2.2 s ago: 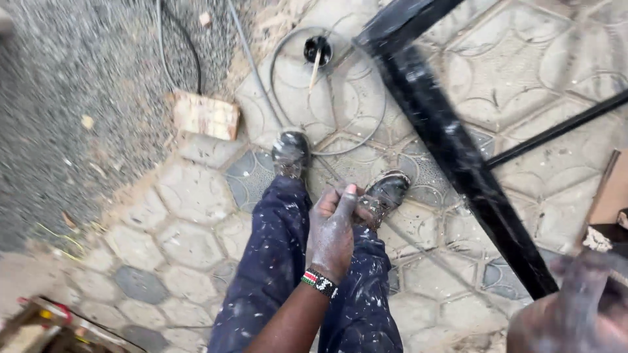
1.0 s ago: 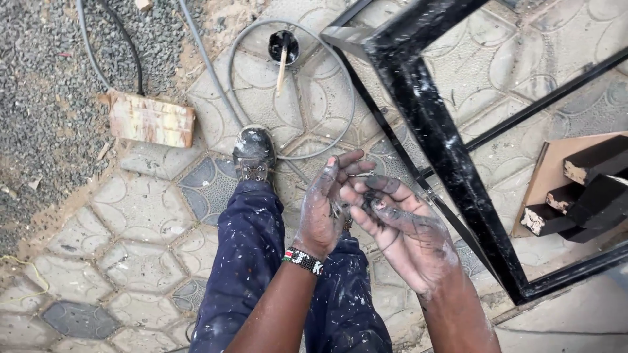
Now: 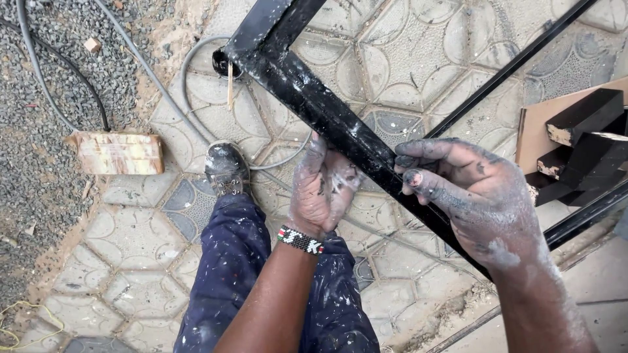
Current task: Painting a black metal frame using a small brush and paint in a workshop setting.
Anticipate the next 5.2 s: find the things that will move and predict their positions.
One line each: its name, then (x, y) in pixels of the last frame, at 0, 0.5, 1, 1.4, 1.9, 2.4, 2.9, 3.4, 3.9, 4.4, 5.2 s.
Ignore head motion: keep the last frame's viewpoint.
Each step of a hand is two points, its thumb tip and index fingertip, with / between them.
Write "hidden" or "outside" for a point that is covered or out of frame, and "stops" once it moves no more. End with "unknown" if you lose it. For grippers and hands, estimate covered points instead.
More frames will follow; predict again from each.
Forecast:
left hand: (319, 136)/(333, 132) (324, 136)/(356, 121) (307, 121)/(319, 104) (309, 122)/(314, 119) (309, 122)/(318, 113) (313, 122)/(323, 115) (311, 122)/(323, 108) (313, 122)/(316, 117) (303, 122)/(325, 149) (308, 128)/(337, 103) (306, 126)/(331, 104)
right hand: (412, 178)/(406, 152) (390, 152)/(384, 133) (342, 98)/(337, 80) (325, 95)/(315, 80) (359, 149)/(361, 130) (359, 128)/(359, 107) (362, 121)/(356, 100) (342, 129)/(340, 113) (400, 186)/(401, 172) (387, 150)/(378, 135) (401, 180)/(387, 168)

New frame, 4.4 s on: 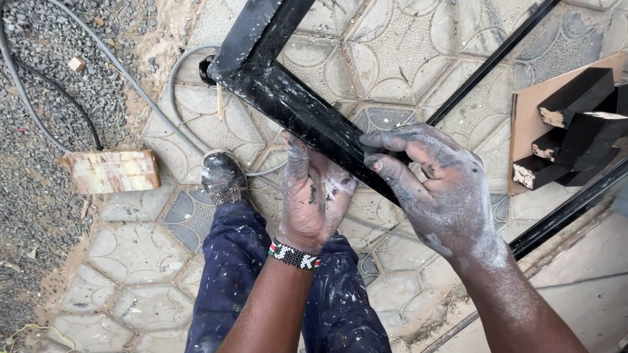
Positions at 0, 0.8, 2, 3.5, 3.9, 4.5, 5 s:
left hand: (297, 142)/(324, 113) (295, 140)/(319, 115) (311, 150)/(332, 131) (323, 153)/(359, 139) (317, 160)/(349, 143) (323, 156)/(358, 140) (323, 156)/(356, 136)
right hand: (376, 159)/(367, 144) (394, 185)/(379, 175) (368, 163)/(356, 154) (404, 193)/(394, 184) (444, 227)/(433, 224) (422, 199)/(415, 187) (420, 204)/(415, 201)

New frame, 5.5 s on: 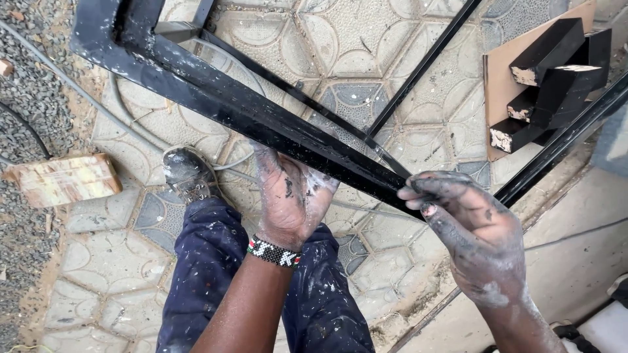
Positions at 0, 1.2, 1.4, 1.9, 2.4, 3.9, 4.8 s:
left hand: (260, 139)/(296, 115) (300, 168)/(328, 147) (292, 165)/(323, 142) (294, 167)/(322, 143) (291, 166)/(327, 139) (310, 156)/(338, 152) (347, 148)/(356, 159)
right hand: (420, 209)/(415, 188) (385, 189)/(377, 183) (399, 199)/(392, 196) (413, 203)/(412, 195) (390, 190)/(391, 182) (410, 209)/(408, 206) (389, 202)/(396, 195)

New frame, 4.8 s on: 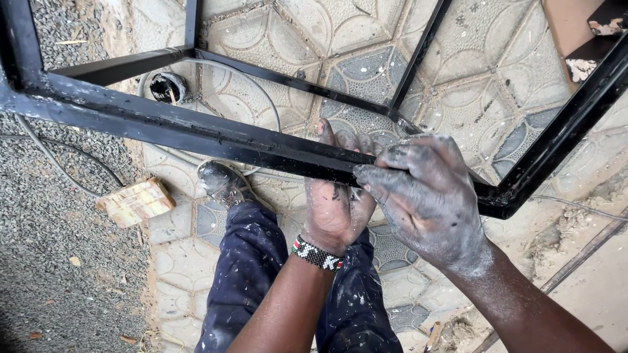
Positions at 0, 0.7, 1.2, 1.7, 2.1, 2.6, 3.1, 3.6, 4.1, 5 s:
small wooden-handled brush: (173, 97) (173, 97) (173, 97) (173, 97) (173, 97) (173, 97) (173, 97) (173, 97) (176, 144) (213, 153)
left hand: (323, 133)/(334, 143) (326, 143)/(335, 131) (327, 127)/(342, 154) (323, 124)/(330, 138) (322, 122)/(336, 151) (332, 167)/(329, 148) (192, 177)/(179, 154) (115, 200)/(142, 172) (157, 183)/(164, 171) (173, 172)/(180, 166)
right hand: (370, 186)/(370, 178) (385, 178)/(405, 169) (367, 169)/(388, 147) (437, 178)/(435, 157) (369, 191)/(353, 172) (385, 223)/(385, 218) (201, 207)/(213, 199) (192, 117)/(206, 109) (193, 169)/(200, 155) (169, 141)/(175, 133)

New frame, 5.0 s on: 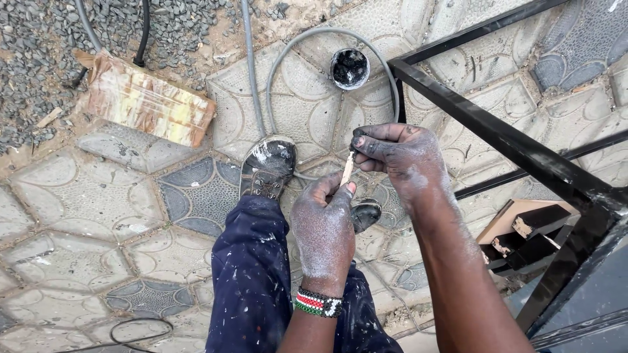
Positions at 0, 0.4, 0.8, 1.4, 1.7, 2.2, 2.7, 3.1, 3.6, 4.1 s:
small wooden-handled brush: (348, 168) (322, 136) (309, 91) (309, 91) (309, 91) (309, 91) (309, 91) hidden hidden hidden
small cup of black paint: (349, 69) (349, 69) (349, 79) (350, 212) (373, 223) (425, 286) outside outside (585, 287) (579, 287)
left hand: (350, 181)/(344, 172) (335, 168)/(321, 155) (332, 169)/(321, 155) (325, 179)/(345, 179) (364, 193)/(370, 198) (434, 259)/(427, 256) outside/(504, 314) outside (612, 311)/(601, 277) (595, 309)/(608, 279)
right hand: (356, 141)/(358, 134) (371, 105)/(368, 100) (360, 94)/(358, 99) (372, 226)/(373, 205) (372, 229)/(369, 232) (421, 294)/(417, 279) outside outside/(523, 340) (512, 335)/(515, 325) (498, 348)/(496, 339)

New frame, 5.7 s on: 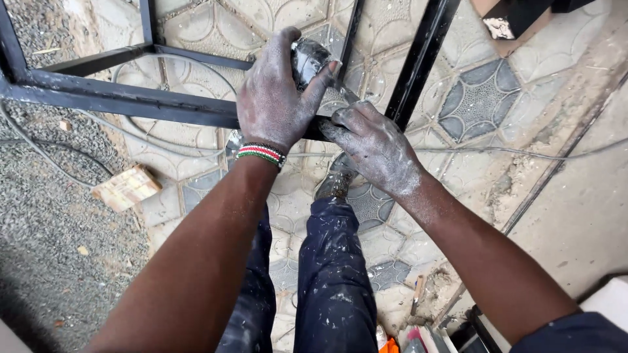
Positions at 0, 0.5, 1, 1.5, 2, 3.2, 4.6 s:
left hand: (332, 63)/(296, 35) (327, 62)/(291, 43) (317, 68)/(285, 48) (316, 67)/(283, 37) (318, 69)/(287, 41) (322, 69)/(289, 50) (323, 69)/(292, 52)
right hand: (340, 144)/(323, 126) (377, 150)/(362, 134) (341, 132)/(334, 123) (319, 128)/(311, 123) (358, 148)/(352, 127) (362, 143)/(352, 135) (396, 135)/(390, 130)

